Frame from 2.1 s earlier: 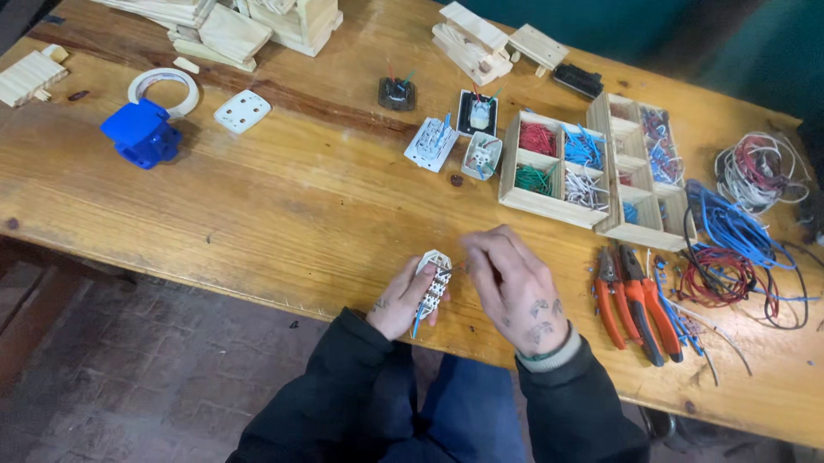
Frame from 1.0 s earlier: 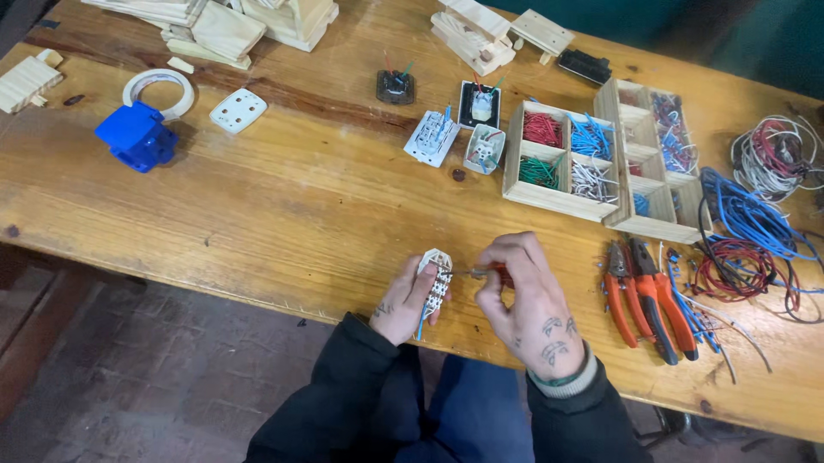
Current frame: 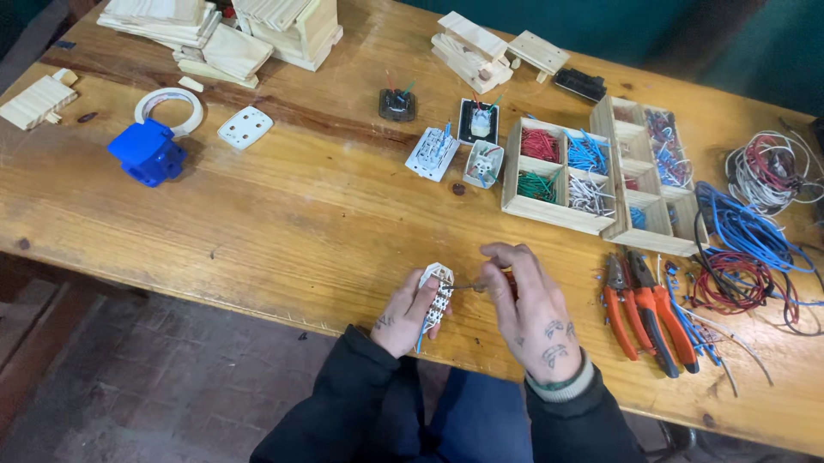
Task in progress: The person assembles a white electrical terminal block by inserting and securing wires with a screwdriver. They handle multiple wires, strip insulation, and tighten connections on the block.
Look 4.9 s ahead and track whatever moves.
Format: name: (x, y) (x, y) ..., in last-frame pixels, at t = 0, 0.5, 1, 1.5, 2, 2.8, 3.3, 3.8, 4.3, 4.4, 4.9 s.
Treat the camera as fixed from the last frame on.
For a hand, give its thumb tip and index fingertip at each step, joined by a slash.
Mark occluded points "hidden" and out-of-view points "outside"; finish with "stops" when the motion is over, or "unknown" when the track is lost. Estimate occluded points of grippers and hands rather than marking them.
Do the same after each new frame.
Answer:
right hand: (492, 267)/(485, 252) (493, 276)/(485, 264) (478, 278)/(470, 278) (489, 290)/(480, 269) (485, 275)/(479, 267) (492, 277)/(483, 251) (476, 275)/(480, 267) (490, 276)/(475, 252) (485, 276)/(473, 277) (491, 279)/(479, 263) (491, 284)/(482, 272)

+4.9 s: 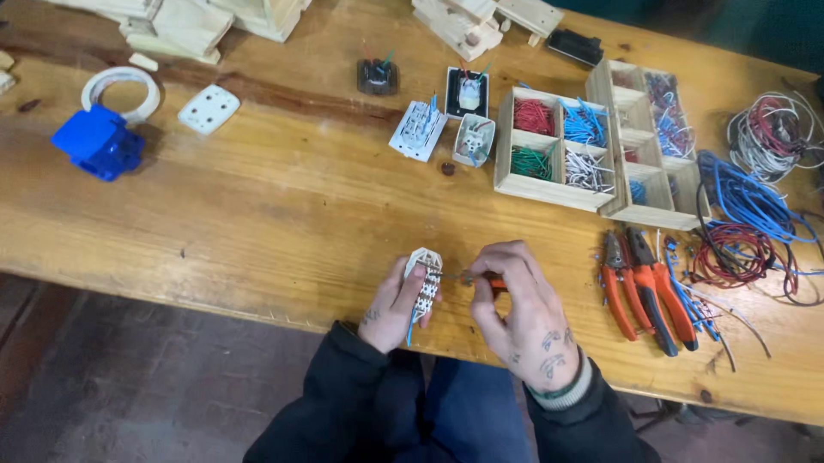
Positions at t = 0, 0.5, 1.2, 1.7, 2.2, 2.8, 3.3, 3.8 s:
orange-handled screwdriver: (471, 278) (471, 282) (497, 284) (477, 303) (472, 303) (459, 294) stops
right hand: (484, 280)/(474, 268) (481, 279)/(471, 260) (494, 284)/(483, 274) (490, 304)/(487, 295) (467, 301)/(472, 291) (474, 293)/(462, 280) (458, 277)/(452, 268) (473, 292)/(459, 270)

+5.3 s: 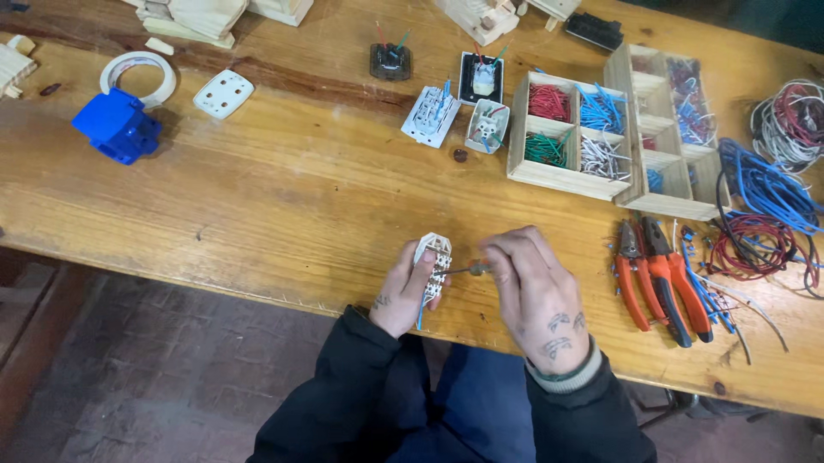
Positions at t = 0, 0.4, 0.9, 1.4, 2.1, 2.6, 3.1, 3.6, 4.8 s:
orange-handled screwdriver: (478, 269) (480, 280) (471, 278) (477, 266) (463, 275) (474, 272) (459, 276) (477, 287) (485, 314)
right hand: (491, 247)/(480, 245) (465, 282)/(464, 276) (469, 278)/(459, 262) (482, 263)/(479, 253) (472, 272)/(462, 260) (486, 280)/(476, 253) (467, 277)/(464, 269) (454, 286)/(467, 257) (512, 328)/(517, 319)

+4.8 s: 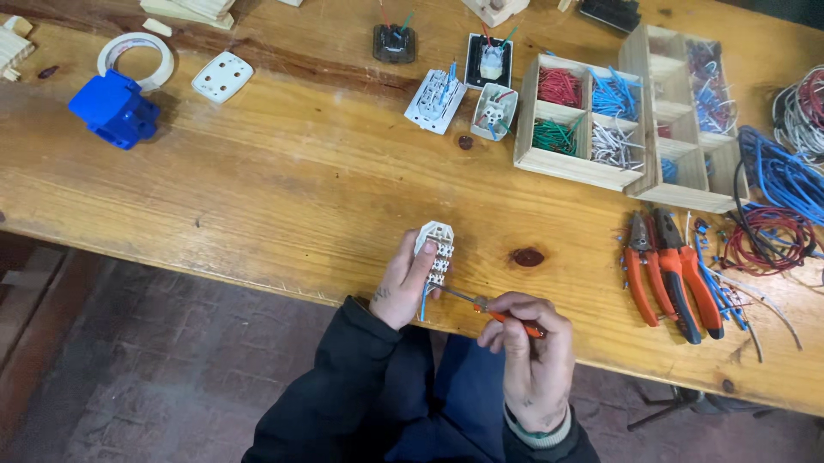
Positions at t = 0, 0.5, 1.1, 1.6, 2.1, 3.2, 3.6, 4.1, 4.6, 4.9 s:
right hand: (517, 324)/(522, 315) (509, 318)/(514, 315) (506, 296)/(492, 283) (495, 311)/(493, 299) (519, 301)/(500, 289) (514, 302)/(496, 290) (503, 313)/(494, 296) (498, 318)/(500, 312) (508, 308)/(506, 303) (495, 324)/(498, 319)

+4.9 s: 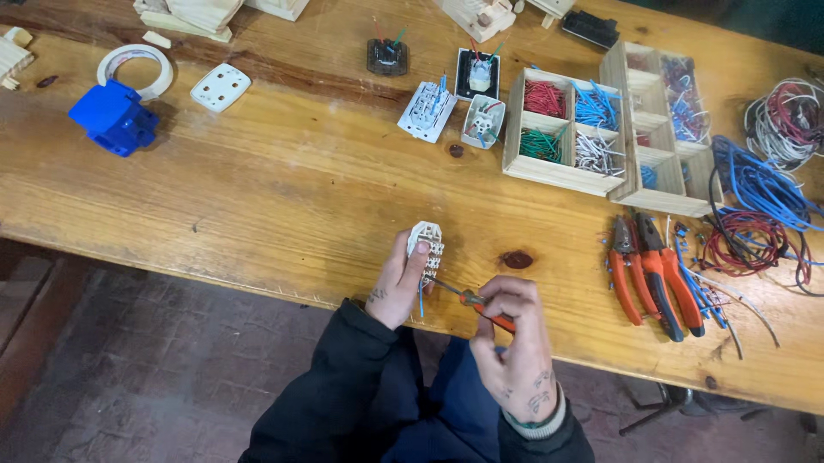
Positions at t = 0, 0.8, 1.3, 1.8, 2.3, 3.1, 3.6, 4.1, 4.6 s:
white terminal block: (426, 253) (413, 253) (413, 256) (394, 244) (407, 259) (422, 257) stops
orange-handled screwdriver: (474, 302) (430, 383) (428, 385) hidden hidden (761, 312) (768, 308) (747, 322) (747, 322)
short blue wire: (421, 304) (411, 293) (412, 299) (392, 344) (526, 365) hidden hidden (766, 291) (766, 291)
long white wire: (740, 301) (740, 301) (740, 301) (740, 301) (740, 301) (740, 301) (740, 301) (740, 301) (748, 284)
left hand: (423, 244)/(431, 236) (393, 241)/(421, 239) (400, 241)/(424, 239) (376, 227)/(399, 221) (397, 243)/(416, 234) (411, 239)/(432, 239) (407, 241)/(424, 232) stops
right hand: (487, 319)/(489, 314) (410, 312)/(395, 323) (410, 318)/(403, 339) (391, 365)/(388, 389) (527, 400)/(512, 396) (771, 329)/(770, 304) (775, 317)/(783, 296) (740, 364)/(744, 367) (766, 341)/(762, 322)

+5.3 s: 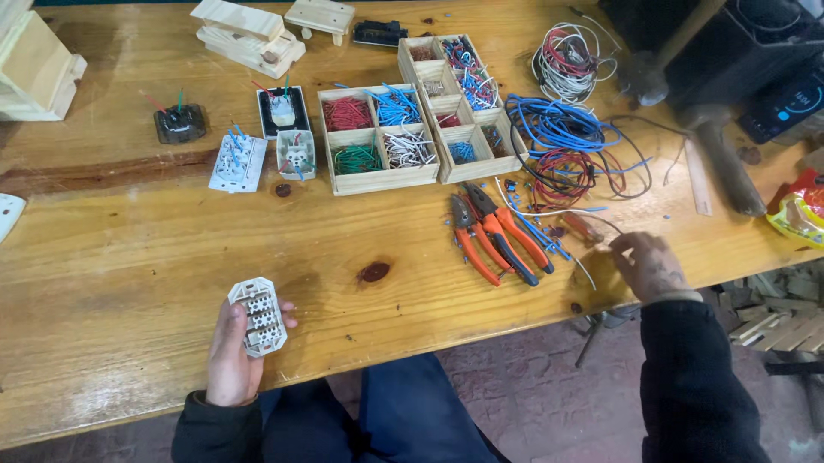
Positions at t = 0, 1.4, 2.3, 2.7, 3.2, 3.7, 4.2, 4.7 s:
white terminal block: (259, 316) (262, 315) (262, 313) (258, 318) (250, 317) (247, 319) (241, 316) (242, 309)
short white wire: (586, 274) (580, 263) (493, 300) (354, 334) (278, 361) stops
long white wire: (566, 211) (567, 228) stops
left hand: (239, 309)/(263, 289) (241, 307)/(267, 286) (237, 305)/(255, 287) (236, 308)/(261, 287) (223, 309)/(256, 289) (218, 313)/(254, 287) (219, 315)/(244, 285) (222, 307)/(231, 287)
right hand: (617, 255)/(612, 245) (595, 275)/(593, 267) (502, 318)/(498, 307) (381, 350)/(371, 341) (306, 363)/(304, 361) (303, 364)/(303, 358) (293, 359)/(297, 354) (301, 366)/(305, 358)

